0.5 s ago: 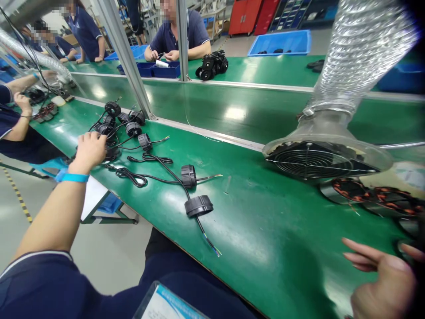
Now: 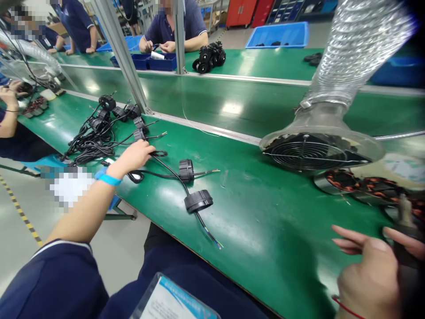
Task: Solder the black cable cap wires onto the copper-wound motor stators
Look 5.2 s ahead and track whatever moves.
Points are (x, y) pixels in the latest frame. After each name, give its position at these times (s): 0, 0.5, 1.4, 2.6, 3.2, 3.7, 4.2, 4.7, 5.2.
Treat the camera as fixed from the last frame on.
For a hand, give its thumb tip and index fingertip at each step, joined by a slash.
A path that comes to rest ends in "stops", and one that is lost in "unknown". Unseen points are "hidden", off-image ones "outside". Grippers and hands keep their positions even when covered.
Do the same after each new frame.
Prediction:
grey soldering iron: hidden (396, 259) (413, 278) (401, 267) (337, 191) (324, 233) (303, 231) (301, 230) (307, 230)
black cap with cable: (187, 170) (187, 165) (221, 189) hidden (224, 200) (221, 212) stops
black cap with cable: (198, 201) (171, 193) (198, 235) stops
copper-wound motor stator: (337, 182) (337, 182) (337, 182) (337, 182) (342, 178) (299, 213) (287, 217) (294, 218) (305, 218)
thin solder wire: (185, 117) (185, 117) (187, 111) (233, 128) (206, 122) (207, 127) (217, 125) (214, 127) (213, 125)
left hand: (150, 154)/(153, 150) (118, 170)/(126, 161) (222, 144)/(224, 142) (302, 223)/(280, 222) (248, 193)/(238, 194) (269, 190)/(263, 197) (291, 199)/(266, 201) (289, 206)/(263, 210) (276, 212)/(261, 215)

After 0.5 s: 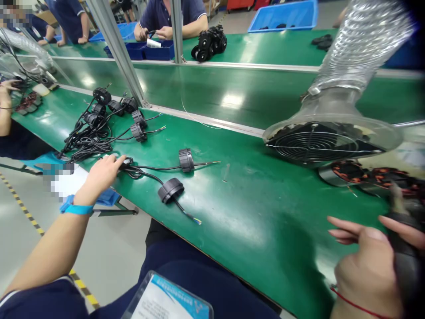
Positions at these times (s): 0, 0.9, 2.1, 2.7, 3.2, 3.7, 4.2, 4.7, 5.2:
grey soldering iron: (406, 253) outside (419, 265) (343, 184) (329, 227) (307, 225) (305, 224) (311, 225) (395, 256)
black cap with cable: (187, 160) (222, 185) hidden (225, 196) (223, 208) (223, 208) (223, 208) (223, 208) (242, 211)
black cap with cable: (171, 190) (193, 228) stops
copper-wound motor stator: (344, 173) (344, 173) (344, 173) (348, 169) (303, 207) (291, 212) (299, 213) (310, 213) (380, 228)
thin solder wire: (184, 108) (185, 104) (235, 120) (205, 114) (206, 120) (217, 118) (214, 119) (213, 117) (240, 119)
left hand: (117, 168)/(124, 158) (223, 138)/(224, 136) (308, 219)/(284, 217) (250, 188)/(240, 189) (272, 184)/(266, 191) (295, 193)/(269, 196) (293, 201)/(266, 205) (279, 206)/(264, 210) (253, 210)/(243, 209)
right hand: (359, 225)/(370, 218) (389, 233)/(392, 222) (343, 222)/(395, 221) (342, 174)/(349, 164) (309, 225)/(315, 193) (270, 219)/(289, 198) (269, 216)/(291, 198) (279, 215)/(301, 196) (346, 233)/(379, 215)

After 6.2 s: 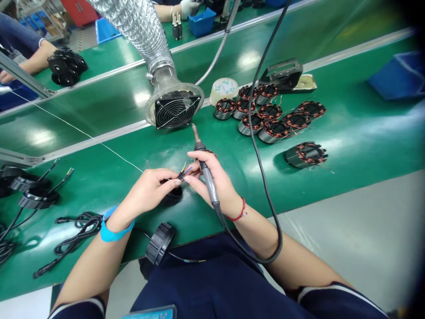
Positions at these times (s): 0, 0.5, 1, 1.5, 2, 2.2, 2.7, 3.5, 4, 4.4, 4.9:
grey soldering iron: (207, 173) (212, 166) (215, 166) (218, 166) (231, 162) (238, 164) (243, 173) (240, 173) (238, 167) (219, 156) (214, 159)
black cap with cable: (172, 194) (174, 196) (172, 193) (176, 196) (170, 185) stops
copper-wound motor stator: (196, 167) (196, 167) (196, 167) (196, 167) (196, 167) (196, 167) (196, 167) (196, 167) (196, 167) (204, 158) (203, 159)
thin solder wire: (102, 144) (104, 142) (99, 145) (110, 140) (114, 136) (119, 135) (124, 138) (126, 139) (124, 137) (122, 136) (119, 137)
left hand: (181, 181)/(180, 188) (182, 184)/(183, 192) (179, 163)/(177, 171) (187, 169)/(183, 175) (186, 160)/(184, 164) (186, 157)/(185, 161) (187, 157)/(186, 160) (188, 155)/(187, 159) stops
right hand: (187, 176)/(189, 155) (190, 175)/(192, 150) (192, 172)/(199, 147) (193, 171)/(202, 147) (211, 157)/(213, 135) (222, 160)/(220, 149) (224, 168)/(223, 162) (222, 168)/(221, 163) (222, 167)/(224, 151) (205, 153)/(200, 137) (201, 158)/(199, 141)

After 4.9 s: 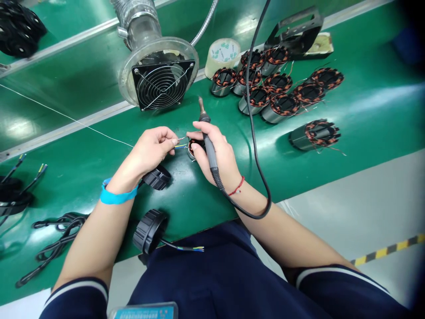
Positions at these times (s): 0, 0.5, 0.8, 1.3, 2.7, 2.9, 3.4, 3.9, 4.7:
grey soldering iron: (209, 147) (250, 142) (250, 142) (210, 142) (241, 171) (240, 178) (239, 178) (238, 173) (206, 150)
thin solder wire: (85, 125) (85, 126) (85, 126) (82, 121) (93, 126) (97, 127) (100, 129) (100, 128) (89, 127)
right hand: (194, 146)/(191, 125) (228, 138)/(218, 135) (228, 137)/(219, 132) (188, 143)/(192, 119) (218, 165)/(222, 155) (216, 173)/(221, 165) (216, 173)/(221, 165) (218, 170)/(223, 158) (191, 152)/(187, 130)

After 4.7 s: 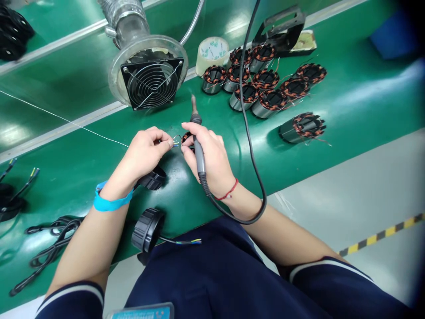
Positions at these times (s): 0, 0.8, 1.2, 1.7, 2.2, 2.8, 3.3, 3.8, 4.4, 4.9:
grey soldering iron: (199, 146) (207, 149) (194, 140) (237, 176) (237, 181) (237, 173) (202, 146) (199, 142) (191, 151) (192, 155)
black cap with cable: (153, 178) (155, 183) (154, 180) (158, 182) (160, 180) (159, 181) (158, 181) (153, 180) (151, 176) (158, 170)
copper-wound motor stator: (190, 142) (191, 144) (188, 143) (193, 143) (193, 143) (193, 143) (190, 142) (189, 142) (183, 147) (185, 147)
thin solder wire: (80, 127) (89, 120) (84, 123) (96, 127) (102, 129) (100, 129) (96, 126) (80, 129) (92, 139) (98, 131)
left hand: (171, 143)/(171, 148) (170, 149)/(173, 153) (170, 147)/(172, 150) (172, 150)/(174, 155) (173, 149)/(175, 153) (172, 148)/(174, 153) (173, 148)/(176, 152) (169, 156)/(164, 148) (171, 145)/(165, 156) (179, 141)/(168, 143)
right hand: (184, 149)/(180, 128) (191, 152)/(182, 130) (183, 142)/(173, 125) (215, 171)/(219, 162) (213, 175)/(215, 168) (214, 168)/(217, 154) (191, 148)/(181, 130) (188, 151)/(180, 127) (183, 154)/(175, 133) (191, 154)/(178, 134)

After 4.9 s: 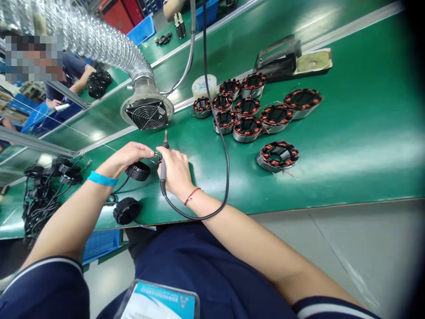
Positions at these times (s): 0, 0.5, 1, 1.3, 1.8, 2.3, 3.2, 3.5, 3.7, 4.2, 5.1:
grey soldering iron: (163, 166) (168, 160) (172, 158) (165, 160) (161, 160) (162, 161) (164, 165) (159, 169) (163, 161) (163, 162) (178, 144)
black cap with cable: (138, 171) (142, 170) (144, 172) (143, 178) (141, 175) (142, 174) (140, 174) (138, 174) (139, 175) (140, 179) (113, 157)
copper-wound motor stator: (161, 159) (165, 162) (166, 164) (162, 166) (159, 167) (159, 166) (160, 167) (160, 166) (161, 164) (160, 165) (123, 142)
copper-wound motor stator: (203, 107) (203, 107) (203, 107) (203, 107) (203, 107) (203, 107) (203, 107) (203, 107) (203, 107) (203, 107) (179, 145)
thin solder wire: (106, 145) (101, 140) (99, 143) (97, 145) (102, 141) (105, 138) (95, 142) (94, 142) (95, 142) (95, 143) (82, 150)
left hand: (156, 155)/(153, 155) (155, 153)/(154, 155) (157, 153)/(155, 156) (153, 159)/(151, 161) (152, 158)/(151, 161) (155, 157)/(154, 161) (150, 160)/(148, 161) (152, 164)/(146, 165) (154, 163)/(149, 166) (151, 159)/(150, 165) (144, 170)/(148, 174)
right hand: (162, 165)/(155, 150) (163, 158)/(158, 146) (164, 154)/(161, 142) (159, 156)/(156, 146) (157, 158)/(151, 150) (158, 159)/(151, 150) (157, 167)/(153, 154) (156, 169)/(150, 158) (156, 167)/(153, 152) (158, 160)/(154, 152) (175, 148)/(175, 144)

